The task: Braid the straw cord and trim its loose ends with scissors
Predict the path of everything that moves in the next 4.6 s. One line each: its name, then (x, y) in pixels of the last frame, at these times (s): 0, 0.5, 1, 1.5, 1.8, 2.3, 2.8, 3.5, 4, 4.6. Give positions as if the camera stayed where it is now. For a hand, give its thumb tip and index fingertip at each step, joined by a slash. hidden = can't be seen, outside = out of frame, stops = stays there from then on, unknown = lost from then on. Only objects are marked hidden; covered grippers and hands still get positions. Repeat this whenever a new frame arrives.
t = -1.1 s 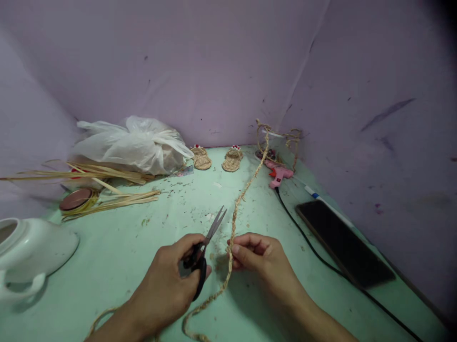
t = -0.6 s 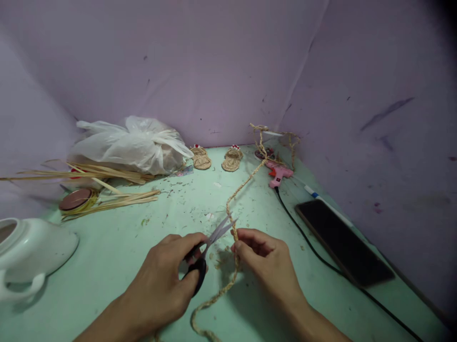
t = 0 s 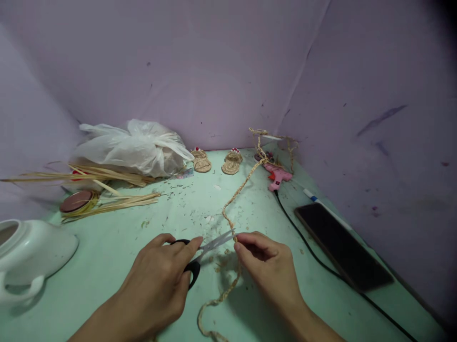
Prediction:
black-handled scissors: (202, 252) (197, 254) (197, 243) (203, 249) (205, 254) (205, 251) (203, 257) (192, 238) (207, 255) (204, 259)
braided straw cord: (233, 230) (230, 230) (232, 231) (225, 228) (235, 230) (229, 231) (228, 232) (228, 234) (221, 233) (222, 234)
left hand: (181, 268)/(204, 242) (173, 271)/(199, 244) (179, 263)/(197, 236) (183, 268)/(205, 240) (188, 269)/(209, 241) (184, 264)/(208, 237) (179, 272)/(207, 243) (197, 255)/(200, 240) (188, 277)/(209, 242) (179, 276)/(206, 245)
right hand: (237, 245)/(232, 242) (239, 246)/(231, 245) (230, 246)/(226, 235) (231, 243)/(221, 242) (227, 248)/(225, 245) (229, 250)/(224, 251) (226, 252)/(220, 252) (227, 245)/(223, 241) (222, 255)/(219, 252) (220, 260)/(215, 258)

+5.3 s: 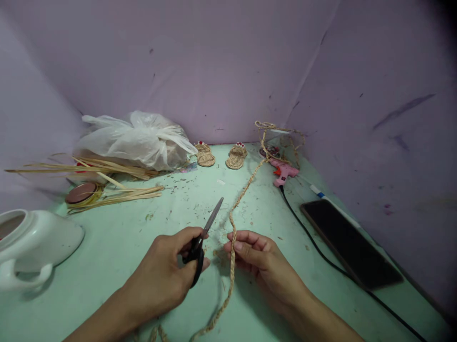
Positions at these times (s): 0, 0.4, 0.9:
black-handled scissors: (203, 238) (219, 257) (218, 260)
braided straw cord: (234, 231) (240, 226) (247, 225)
left hand: (206, 257)/(208, 247) (199, 282)/(220, 253) (199, 285)/(218, 256)
right hand: (234, 242)/(230, 238) (236, 240)/(236, 235) (238, 242)/(241, 239)

